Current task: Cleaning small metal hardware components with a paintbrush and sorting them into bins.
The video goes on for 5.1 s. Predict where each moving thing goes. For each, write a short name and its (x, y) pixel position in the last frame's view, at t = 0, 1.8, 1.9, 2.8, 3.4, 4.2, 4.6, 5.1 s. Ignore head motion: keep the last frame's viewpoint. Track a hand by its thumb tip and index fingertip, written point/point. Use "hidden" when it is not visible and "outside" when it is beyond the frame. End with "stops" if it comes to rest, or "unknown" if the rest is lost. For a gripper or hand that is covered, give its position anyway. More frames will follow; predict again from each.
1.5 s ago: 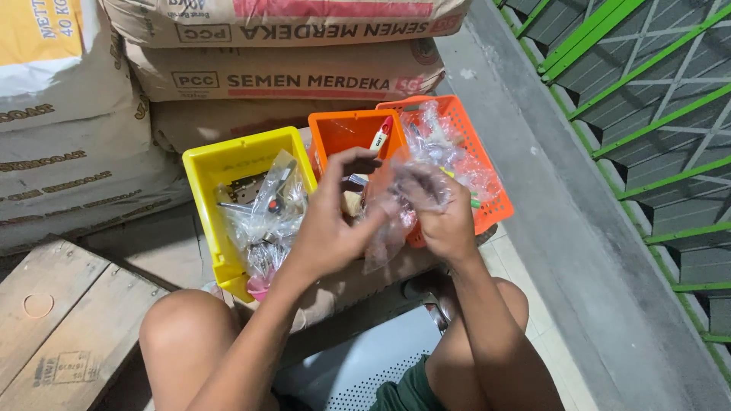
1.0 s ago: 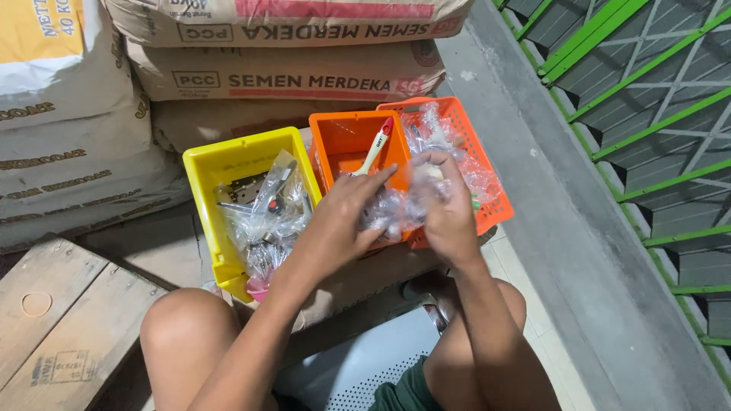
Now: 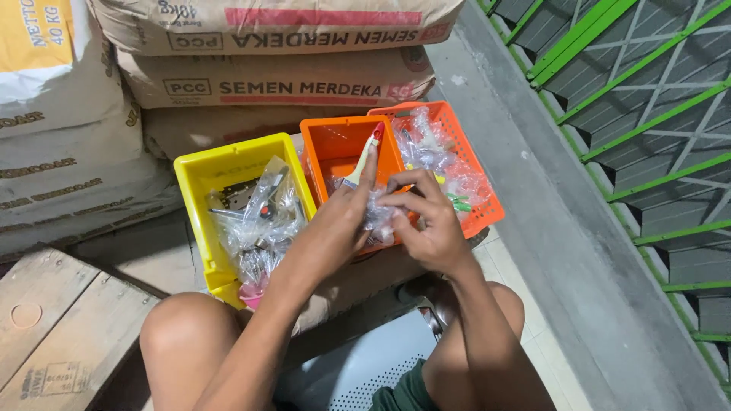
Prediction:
crumpled clear plastic bag: (383, 213) (372, 210) (371, 209) (372, 208) (408, 192) (379, 195) (378, 196) (404, 180)
right hand: (395, 211)/(377, 203) (368, 200)/(367, 190) (368, 199)/(366, 190) (369, 214)/(371, 192) (409, 178)/(410, 173) (396, 200)/(391, 186) (371, 198)/(381, 188) (419, 179)/(423, 176)

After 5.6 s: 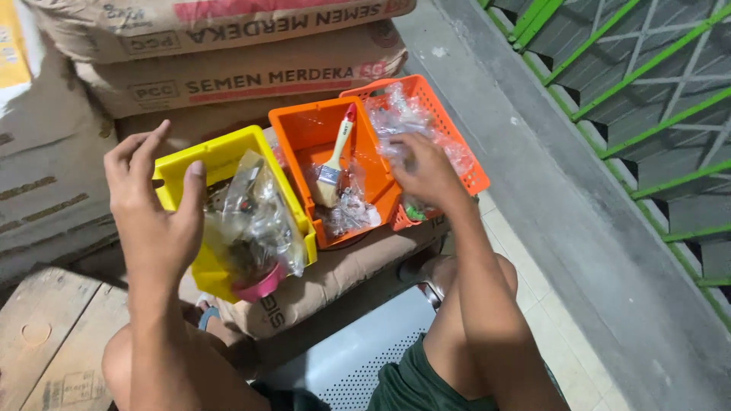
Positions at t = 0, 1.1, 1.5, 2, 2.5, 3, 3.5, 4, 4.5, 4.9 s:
paintbrush with red-tipped cream handle: (336, 158) (336, 158) (336, 158) (336, 158) (336, 158) (336, 158) (340, 133) (382, 141) (545, 117) (531, 120)
metal faucet with black lever: (247, 200) (237, 178) (206, 176) (316, 181) (334, 177) (393, 169) (340, 168) (375, 167) (525, 150) (512, 155)
clear plastic faucet bag: (251, 186) (242, 168) (198, 153) (309, 164) (297, 158) (254, 124) (274, 138) (310, 131) (341, 182) (367, 184)
crumpled clear plastic bag: (405, 139) (419, 152) stops
left hand: (194, 164)/(168, 124) (244, 195)/(237, 168) (205, 173)/(188, 145) (297, 180)/(294, 157) (243, 142)/(254, 146) (200, 136)/(205, 141) (224, 145)/(222, 145) (289, 169)/(286, 163) (346, 217)/(341, 206) (376, 196)/(377, 172)
right hand: (392, 161)/(387, 144) (351, 176)/(339, 165) (350, 183)/(340, 165) (326, 197)/(332, 157) (353, 176)/(347, 153) (390, 139)/(373, 156) (322, 165)/(315, 163) (371, 155)/(351, 147) (558, 129)/(531, 109) (544, 132)/(512, 118)

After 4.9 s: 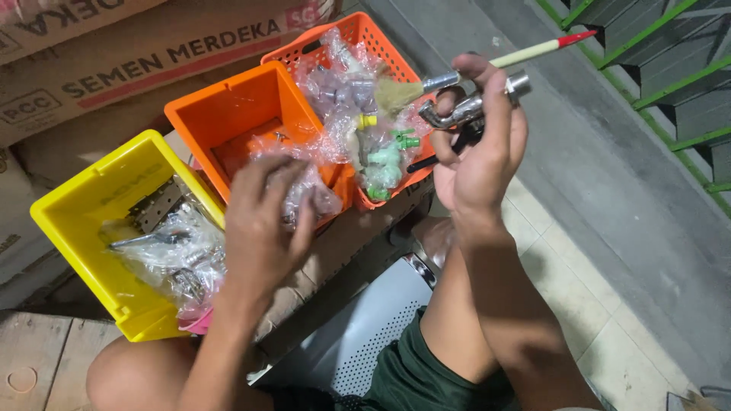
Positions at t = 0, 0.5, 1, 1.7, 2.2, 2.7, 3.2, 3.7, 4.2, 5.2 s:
paintbrush with red-tipped cream handle: (480, 69) (437, 78) (385, 89) (143, 255) (61, 259) (168, 304) (123, 292) (175, 273) (186, 283) (173, 292)
metal faucet with black lever: (468, 114) (448, 109) (411, 122) (262, 226) (296, 186) (296, 192) (281, 199) (298, 179) (307, 164) (307, 170)
clear plastic faucet bag: (299, 180) (274, 250) stops
left hand: (314, 191)/(309, 162) (415, 229)/(390, 185) (322, 200)/(334, 195) (200, 198)/(220, 204) (89, 172)/(115, 143) (242, 220)/(245, 187) (202, 218)/(211, 192) (239, 218)/(252, 195) (262, 208)/(267, 185) (249, 209)/(251, 183)
right hand: (504, 78)/(463, 62) (481, 73)/(439, 61) (428, 92)/(396, 82) (239, 240)/(238, 224) (305, 123)/(263, 140) (304, 141)/(266, 138) (288, 137)/(249, 142) (315, 129)/(280, 133) (317, 128)/(290, 136) (303, 153)/(280, 139)

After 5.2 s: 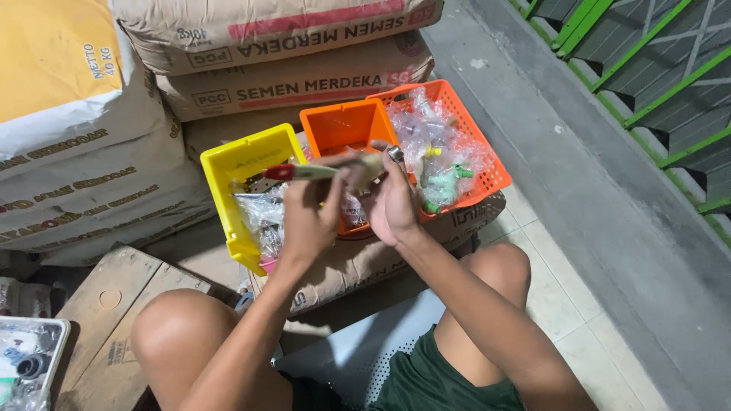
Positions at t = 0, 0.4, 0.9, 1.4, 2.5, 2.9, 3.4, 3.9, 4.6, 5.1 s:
paintbrush with red-tipped cream handle: (322, 172) (326, 173) (339, 175) (330, 167) (344, 186) (323, 168) (342, 171) (350, 179) (286, 162) (290, 151)
metal faucet with black lever: (385, 169) (378, 184) (369, 202) (376, 206) (373, 181) (375, 200) (381, 196) (381, 187) (381, 170) (380, 168)
left hand: (348, 173)/(354, 157) (348, 172)/(356, 156) (366, 184)/(367, 180) (351, 179)/(358, 164) (363, 196)/(366, 182) (348, 181)/(353, 170) (368, 185)/(364, 186) (373, 191)/(375, 184) (316, 163)/(324, 139) (316, 155)/(324, 139)
right hand: (386, 156)/(372, 144) (375, 166)/(374, 140) (388, 150)/(359, 158) (386, 148)/(354, 159) (395, 146)/(354, 155) (391, 148)/(350, 157) (403, 150)/(372, 154) (408, 147)/(367, 158) (391, 148)/(386, 148) (389, 147)/(387, 139)

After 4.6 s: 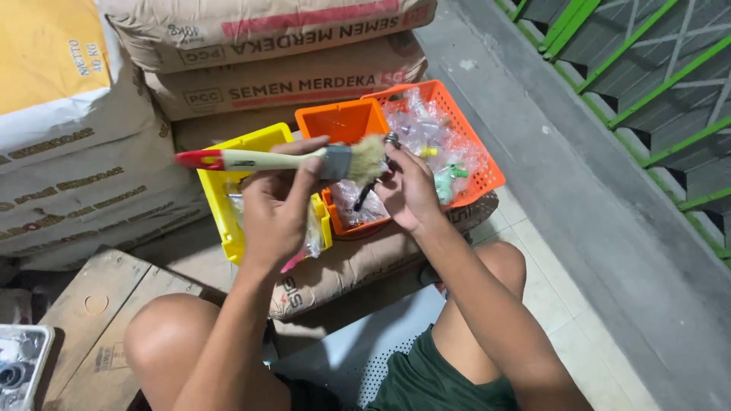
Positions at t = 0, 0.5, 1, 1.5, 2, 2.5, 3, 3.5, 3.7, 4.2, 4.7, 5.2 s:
paintbrush with red-tipped cream handle: (288, 161) (289, 150) (309, 171) (293, 149) (280, 143) (324, 144) (374, 198) (386, 266) (396, 290) (470, 286) (448, 302) (432, 314)
metal faucet with black lever: (379, 169) (378, 167) (358, 161) (330, 175) (320, 167) (333, 191) (348, 258) (347, 305) (345, 318) (336, 283) (341, 299) (353, 300)
left hand: (318, 162)/(326, 138) (316, 155)/(324, 138) (321, 167)/(342, 166) (304, 160)/(325, 157) (280, 133)/(312, 139) (282, 145)/(297, 109) (330, 249)/(278, 196) (312, 317)/(277, 245) (359, 310)/(291, 232) (357, 290)/(347, 241) (319, 269)/(348, 286) (340, 295)/(349, 271)
right hand: (389, 146)/(384, 146) (388, 146)/(386, 138) (356, 157)/(357, 143) (314, 173)/(313, 151) (315, 175)/(310, 149) (320, 183)/(317, 168) (341, 243)/(350, 221) (346, 285)/(354, 266) (368, 293)/(371, 271) (453, 278)/(442, 260) (414, 299)/(416, 273) (410, 307)/(411, 287)

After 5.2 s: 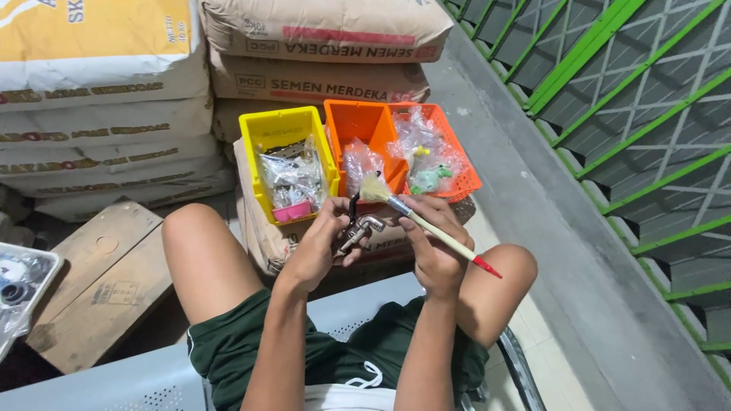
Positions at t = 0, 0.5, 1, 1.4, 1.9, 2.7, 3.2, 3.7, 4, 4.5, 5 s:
paintbrush with red-tipped cream handle: (423, 223) (426, 224) (398, 225) (406, 218) (413, 222) (394, 239) (396, 236) (420, 220) (420, 223) (412, 227) (410, 227)
metal faucet with black lever: (356, 228) (351, 210) (345, 207) (346, 205) (341, 198) (328, 196) (328, 199) (335, 202) (337, 204) (337, 217) (332, 222)
left hand: (347, 219)/(356, 207) (340, 194)/(357, 196) (334, 204)/(351, 196) (350, 217)/(351, 195) (332, 203)/(349, 227) (312, 192)/(340, 191) (321, 198)/(330, 197) (329, 201)/(348, 188) (327, 200)/(347, 200) (326, 197)/(347, 204) (325, 201)/(353, 212)
right hand: (406, 217)/(410, 199) (403, 222)/(406, 205) (381, 218)/(379, 198) (388, 212)/(387, 191) (390, 213)/(388, 194) (369, 236)/(361, 217) (367, 235)/(360, 215) (396, 215)/(392, 193) (400, 217)/(395, 198) (392, 222)/(386, 202) (392, 221)/(383, 200)

